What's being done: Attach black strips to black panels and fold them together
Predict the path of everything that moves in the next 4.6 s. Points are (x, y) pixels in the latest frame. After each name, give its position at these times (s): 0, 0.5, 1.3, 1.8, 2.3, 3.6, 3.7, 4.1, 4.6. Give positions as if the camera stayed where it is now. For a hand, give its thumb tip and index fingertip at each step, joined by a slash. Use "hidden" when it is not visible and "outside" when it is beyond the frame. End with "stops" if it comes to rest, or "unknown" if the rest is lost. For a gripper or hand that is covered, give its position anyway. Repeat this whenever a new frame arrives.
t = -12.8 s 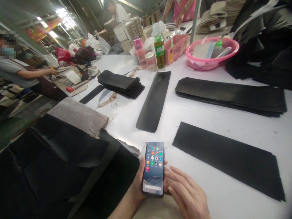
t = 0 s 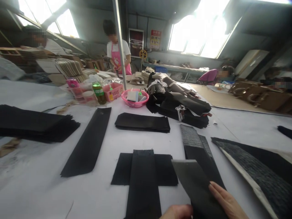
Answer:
black strip: (201, 192) (186, 177) (142, 181) (144, 177) stops
right hand: (209, 184)/(205, 185) (196, 151)/(197, 144) (152, 164)/(152, 167) (153, 156)/(155, 163) stops

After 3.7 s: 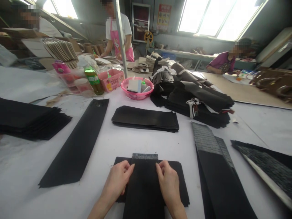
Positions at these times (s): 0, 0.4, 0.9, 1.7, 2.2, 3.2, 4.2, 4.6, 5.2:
black strip: (145, 193) (145, 194) (144, 195) (143, 203) (143, 206) (143, 206) (143, 207) (144, 206) (144, 204)
left hand: (133, 163)/(129, 174) (134, 163)/(129, 175) (133, 164)/(129, 174) (132, 168)/(139, 161) (134, 167)/(143, 161) (140, 161)/(143, 159) (140, 162)/(144, 159) (138, 162)/(143, 159) (135, 162)/(142, 158)
right hand: (158, 164)/(159, 171) (158, 164)/(159, 172) (158, 163)/(159, 171) (159, 163)/(162, 168) (150, 158)/(149, 154) (148, 158)/(147, 157) (148, 161)/(145, 160) stops

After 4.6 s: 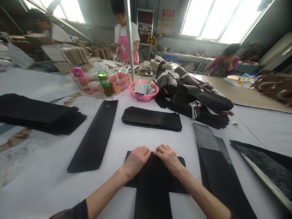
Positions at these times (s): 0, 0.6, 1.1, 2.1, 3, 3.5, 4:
black strip: (153, 191) (154, 190) (155, 188) (157, 191) (157, 191) (155, 192) (159, 205)
left hand: (147, 155)/(151, 153) (145, 156)/(150, 152) (140, 156)/(147, 152) (142, 153)/(146, 152) (149, 157)/(153, 156) (155, 154)/(156, 151) (161, 162)/(159, 165)
right hand: (156, 156)/(154, 154) (158, 156)/(155, 154) (161, 156)/(158, 155) (168, 153)/(164, 153) (168, 153)/(168, 153) (165, 154)/(167, 155) (169, 163)/(168, 167)

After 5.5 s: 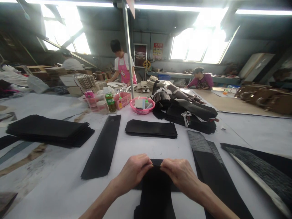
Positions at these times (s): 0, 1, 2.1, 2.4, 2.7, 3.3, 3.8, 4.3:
black strip: (156, 195) (166, 160) (166, 165) (168, 166) (171, 168) (175, 161) (206, 162) (158, 142)
left hand: (153, 165)/(152, 170) (156, 181)/(161, 169) (169, 141)/(167, 143) (172, 144)/(171, 148) (174, 148)/(172, 154) (166, 171)/(169, 156) (158, 181)/(158, 180) (134, 138)/(132, 138)
right hand: (161, 166)/(162, 172) (193, 130)/(193, 133) (185, 142)/(185, 147) (184, 148)/(186, 155) (183, 151)/(179, 150) (202, 146)/(200, 151) (264, 131)/(259, 129) (192, 136)/(192, 138)

